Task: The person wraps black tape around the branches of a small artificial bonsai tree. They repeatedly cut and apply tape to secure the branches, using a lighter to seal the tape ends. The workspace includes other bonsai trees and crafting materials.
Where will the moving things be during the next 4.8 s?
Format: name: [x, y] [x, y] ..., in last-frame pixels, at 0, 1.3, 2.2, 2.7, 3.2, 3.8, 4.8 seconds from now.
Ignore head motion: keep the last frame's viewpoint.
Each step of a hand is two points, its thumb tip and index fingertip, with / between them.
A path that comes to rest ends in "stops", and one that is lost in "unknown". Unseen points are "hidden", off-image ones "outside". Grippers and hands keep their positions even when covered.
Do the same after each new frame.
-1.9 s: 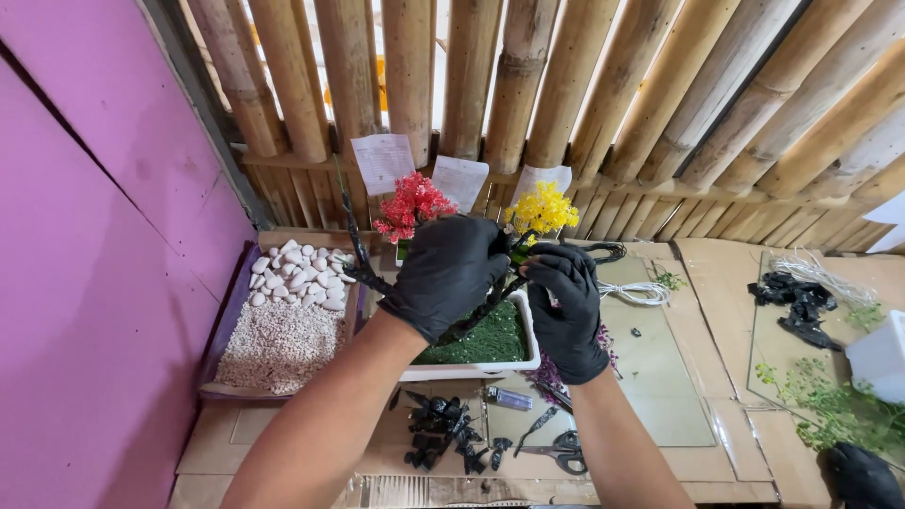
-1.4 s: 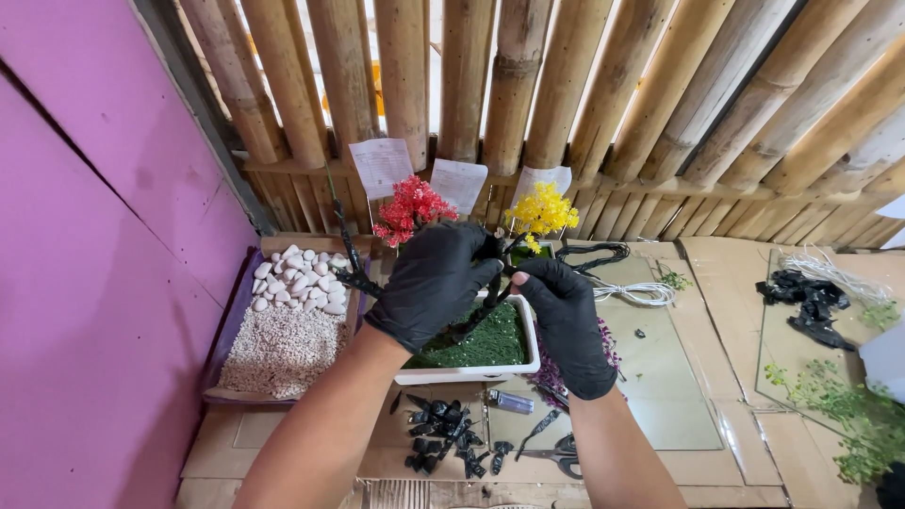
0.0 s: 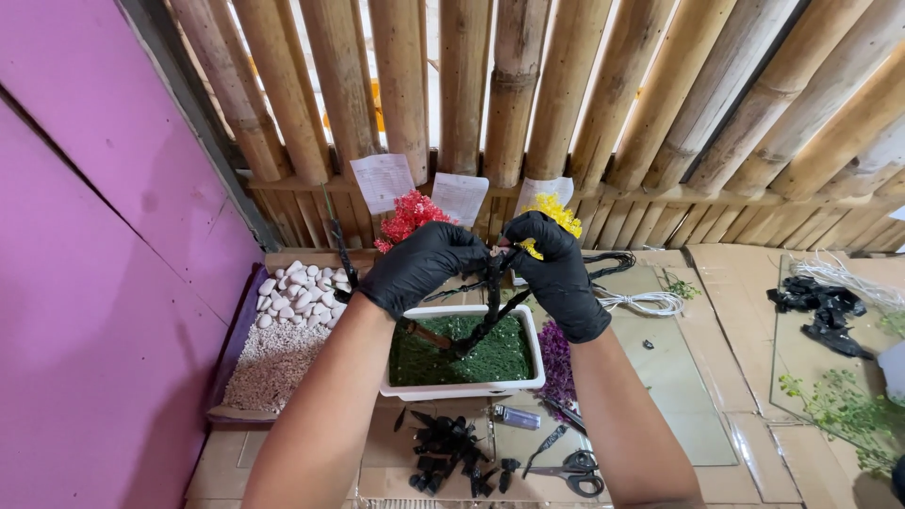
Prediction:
black tape strip: [506, 256] [494, 265] [495, 271] [497, 284] [491, 281] [497, 276] [500, 282]
left hand: [490, 251]/[490, 263] [485, 248]/[486, 267] [491, 280]/[503, 270] [489, 264]/[497, 268] [501, 261]/[509, 264] [504, 261]/[508, 268] [508, 282]/[513, 274]
right hand: [494, 250]/[502, 241] [500, 265]/[498, 258] [499, 273]/[503, 270] [502, 288]/[510, 286] [477, 301]/[482, 302] [498, 284]/[508, 284] [505, 290]/[504, 285]

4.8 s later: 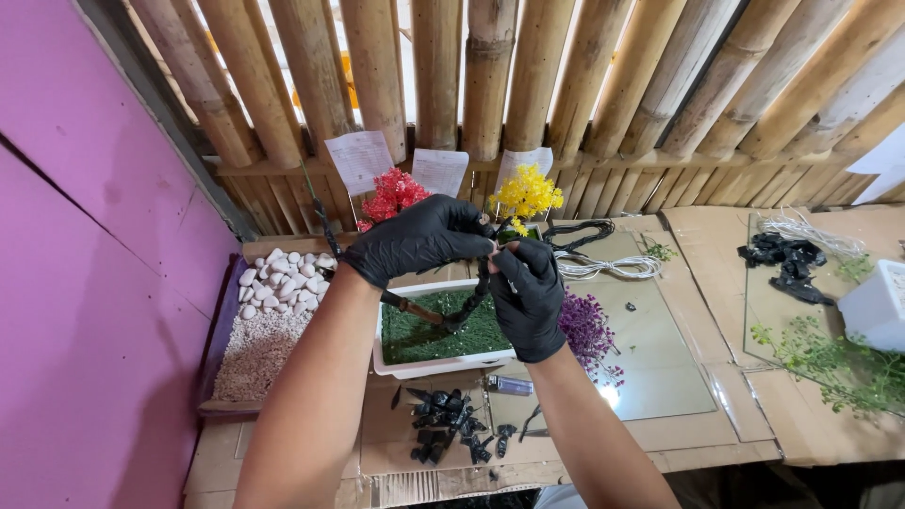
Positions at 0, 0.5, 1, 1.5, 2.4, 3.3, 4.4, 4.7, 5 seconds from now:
purple lighter: [509, 385] [509, 385] [495, 375] [556, 292] [527, 245] [519, 253] [502, 261] [511, 260] [503, 261]
left hand: [497, 248]/[501, 240] [501, 243]/[482, 244] [491, 243]/[485, 239] [500, 244]/[484, 245] [485, 222]/[490, 231] [495, 234]/[484, 239] [489, 224]/[484, 233] stops
right hand: [495, 257]/[494, 252] [552, 305]/[547, 294] [505, 360]/[500, 366] [526, 277]/[516, 274] [487, 242]/[484, 253] [480, 262]/[480, 262] [491, 268]/[498, 278] [500, 270]/[503, 275] [493, 271]/[496, 264]

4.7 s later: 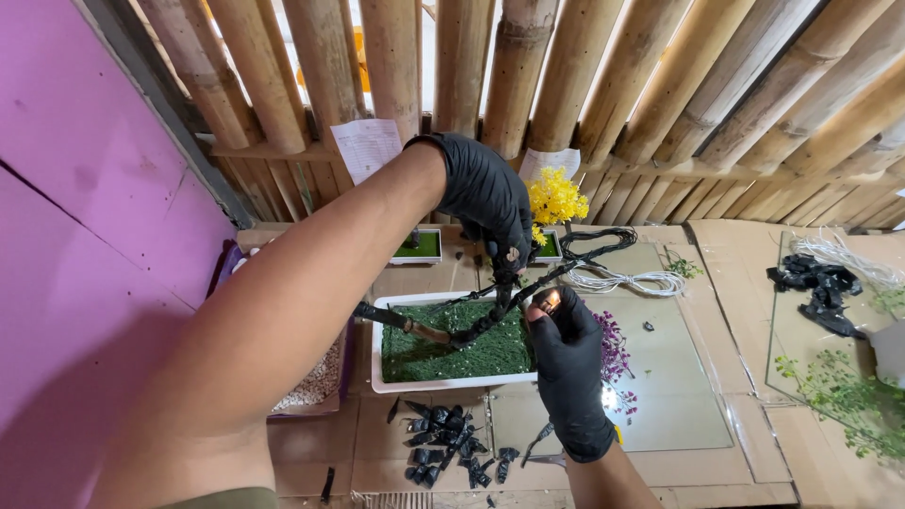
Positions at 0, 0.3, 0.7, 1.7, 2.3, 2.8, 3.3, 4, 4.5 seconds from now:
purple lighter: [547, 303] [536, 301] [524, 300] [508, 366] [531, 362] [566, 423] [515, 416] [525, 409] [522, 421]
left hand: [524, 255]/[517, 267] [523, 261]/[517, 271] [523, 261]/[516, 269] [523, 257]/[522, 265] [545, 237]/[537, 242] [351, 453]/[361, 449] [395, 452]/[365, 424] [402, 461]/[354, 424] [407, 452]/[360, 415]
right hand: [530, 307]/[532, 312] [521, 307]/[524, 297] [511, 308]/[512, 307] [491, 344]/[541, 304] [501, 354]/[519, 325] [540, 422]/[550, 428] [512, 427]/[509, 400] [509, 413]/[513, 414] [514, 420]/[511, 422]

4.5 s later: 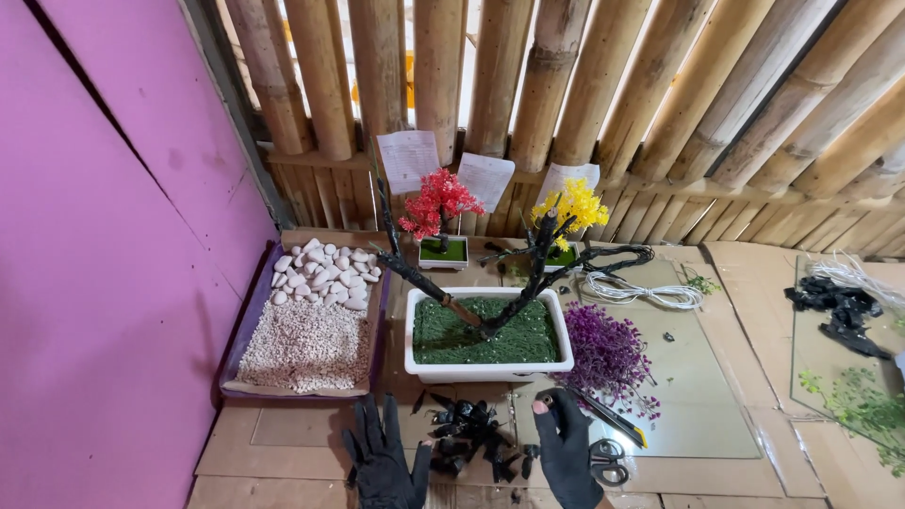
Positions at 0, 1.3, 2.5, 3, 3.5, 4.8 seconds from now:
purple lighter: [547, 404] [504, 294] [558, 377] [545, 403] [536, 407] hidden
left hand: [432, 438]/[390, 396] [426, 435]/[387, 395] [424, 436]/[388, 396] [426, 437]/[393, 401] [418, 436]/[405, 409] [464, 434]/[471, 412]
right hand: [540, 402]/[536, 406] [525, 267]/[515, 278] [551, 401]/[539, 373] [548, 417]/[544, 409] [547, 412]/[535, 406] [519, 430]/[516, 425]

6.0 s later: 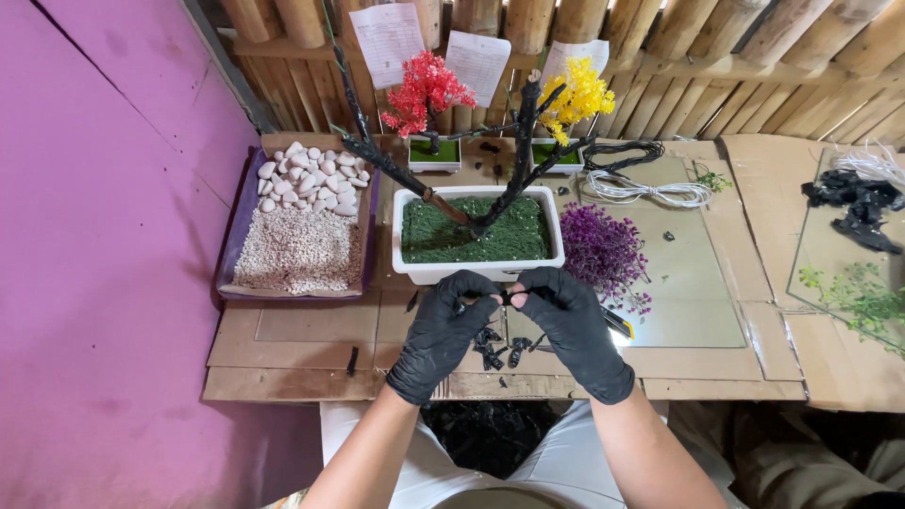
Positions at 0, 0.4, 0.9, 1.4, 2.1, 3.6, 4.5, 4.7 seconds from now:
black tape strip: [505, 297] [498, 302] [503, 306] [509, 288] [502, 296] [500, 299] [476, 334] [478, 341]
left hand: [504, 293]/[499, 291] [494, 295]/[494, 295] [487, 310]/[486, 314] [467, 298]/[470, 302] [456, 314]/[457, 317] [450, 324]/[451, 321] [470, 309]/[471, 301] [456, 302]/[461, 304]
right hand: [512, 296]/[517, 283] [520, 297]/[514, 284] [531, 283]/[537, 272] [560, 265]/[555, 269] [535, 278]/[546, 258] [555, 270]/[558, 263] [474, 310]/[479, 268] [467, 312]/[468, 271]

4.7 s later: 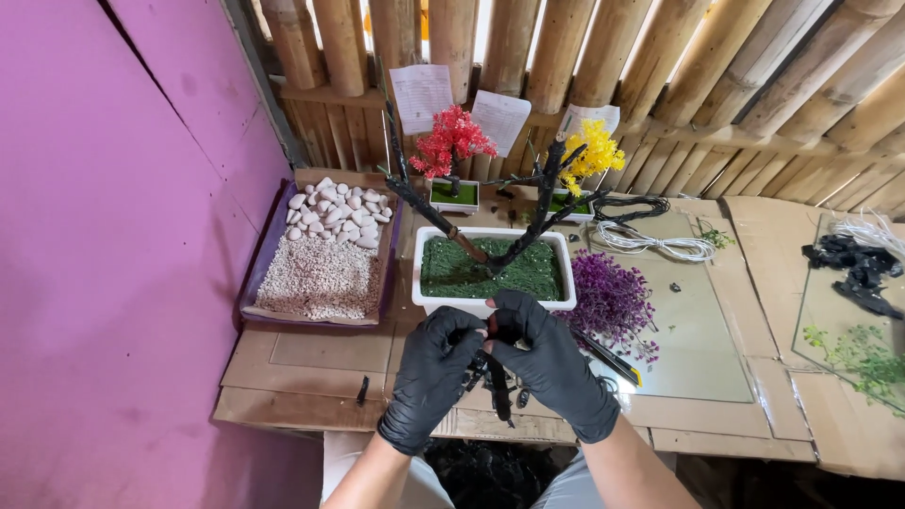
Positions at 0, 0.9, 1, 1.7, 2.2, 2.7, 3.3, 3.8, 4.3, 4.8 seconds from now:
black tape strip: [496, 370] [456, 255] [454, 246] [463, 236] [469, 233] [469, 225] [461, 221] [449, 222] [441, 222] [439, 219]
left hand: [478, 331]/[483, 333] [437, 255]/[440, 245] [438, 247]/[438, 239] [446, 233]/[444, 226] [451, 237]/[447, 233] [456, 237]/[450, 227] [451, 240]/[447, 231] [442, 240]/[440, 226] [443, 233]/[444, 218] [432, 210]/[421, 187]
right hand: [486, 342]/[489, 303] [465, 263]/[461, 257] [467, 255]/[464, 252] [479, 242]/[483, 235] [492, 226]/[491, 223] [488, 211]/[488, 207] [470, 203]/[470, 201] [452, 201]/[451, 199] [447, 221]/[445, 228] [448, 208]/[445, 207]

